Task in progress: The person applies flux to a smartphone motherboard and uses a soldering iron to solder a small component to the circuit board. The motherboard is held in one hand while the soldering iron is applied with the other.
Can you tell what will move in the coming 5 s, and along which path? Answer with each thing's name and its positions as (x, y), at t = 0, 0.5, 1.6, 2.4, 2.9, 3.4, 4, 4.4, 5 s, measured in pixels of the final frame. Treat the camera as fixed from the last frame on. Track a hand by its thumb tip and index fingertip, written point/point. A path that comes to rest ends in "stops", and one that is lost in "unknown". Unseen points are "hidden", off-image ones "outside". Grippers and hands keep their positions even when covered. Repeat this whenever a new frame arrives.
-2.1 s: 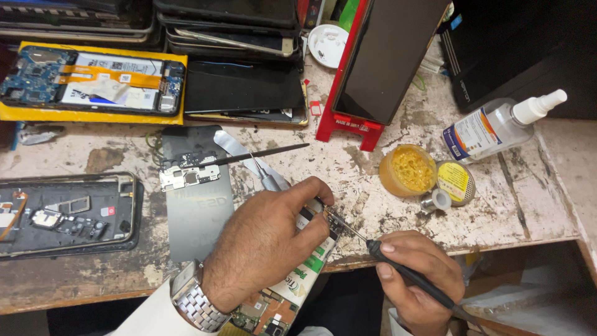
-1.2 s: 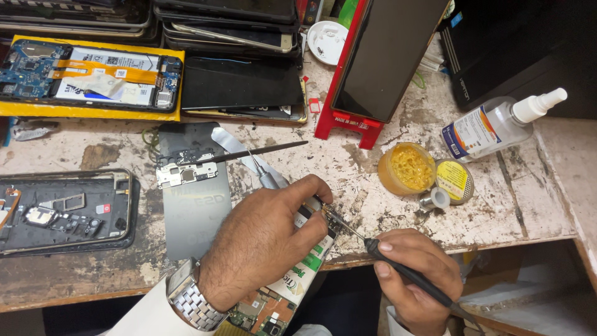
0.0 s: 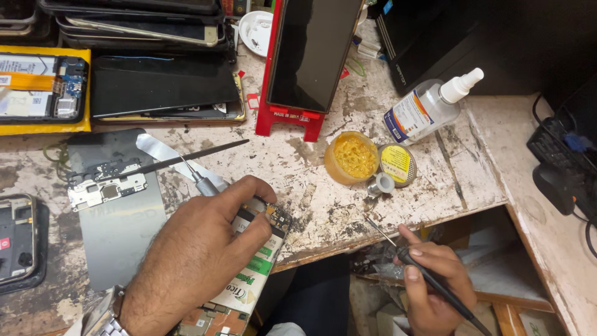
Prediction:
black soldering iron: (424, 273) (420, 271) (417, 268) (420, 272) (346, 261) stops
opened smartphone with green and white battery: (241, 277) (242, 278) (241, 276) (242, 280) (233, 281) stops
right hand: (412, 264)/(416, 257) (406, 260)/(410, 252) (404, 260)/(408, 252) (408, 263)/(410, 257) (326, 257)/(336, 239) stops

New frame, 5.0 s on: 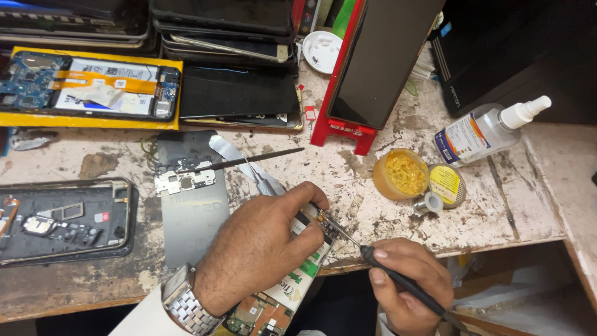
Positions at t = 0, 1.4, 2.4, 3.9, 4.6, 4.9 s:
black soldering iron: (391, 273) (394, 278) (393, 277) (418, 266) (417, 263) (423, 261)
opened smartphone with green and white battery: (285, 278) (287, 277) (286, 277) (288, 277) (306, 273) (304, 265)
left hand: (319, 232)/(323, 206) (322, 232)/(321, 208) (322, 231)/(322, 207) (323, 228)/(321, 207) (324, 220)/(324, 222) (313, 231)/(317, 222)
right hand: (372, 266)/(383, 253) (374, 271)/(387, 257) (375, 271)/(386, 260) (404, 260)/(415, 246) (402, 258)/(411, 243) (413, 259)/(420, 244)

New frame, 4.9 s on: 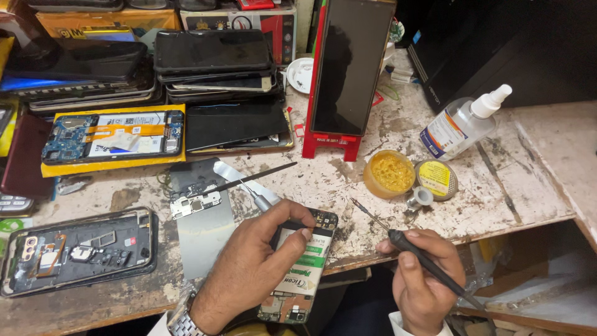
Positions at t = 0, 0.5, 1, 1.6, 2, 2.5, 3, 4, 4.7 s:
black soldering iron: (417, 254) (413, 265) (405, 266) (402, 255) (392, 260) stops
left hand: (302, 234)/(309, 227) (304, 232)/(308, 227) (305, 243)/(311, 221) (303, 242)/(303, 211) stops
right hand: (407, 253)/(412, 238) (403, 271)/(409, 249) (394, 272)/(400, 250) (389, 260)/(393, 240) (381, 261)/(382, 244) stops

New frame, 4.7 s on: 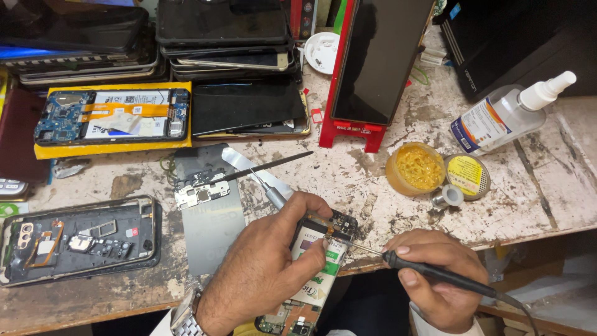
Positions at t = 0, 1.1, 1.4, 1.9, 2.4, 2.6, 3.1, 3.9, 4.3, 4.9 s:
black soldering iron: (417, 267) (419, 267) (418, 268) (419, 264) (433, 263) (442, 258) (428, 263) (424, 262) stops
left hand: (323, 247)/(326, 209) (324, 248)/(328, 212) (324, 248)/(329, 214) (326, 247)/(329, 214) (323, 250)/(331, 196) (326, 251)/(331, 202) (322, 253)/(326, 203) (323, 250)/(325, 208) stops
right hand: (403, 267)/(405, 248) (405, 267)/(407, 249) (405, 268)/(406, 248) (405, 264)/(406, 249) (420, 266)/(418, 250) (433, 266)/(435, 243) (409, 261)/(413, 244) (403, 260)/(407, 244) stops

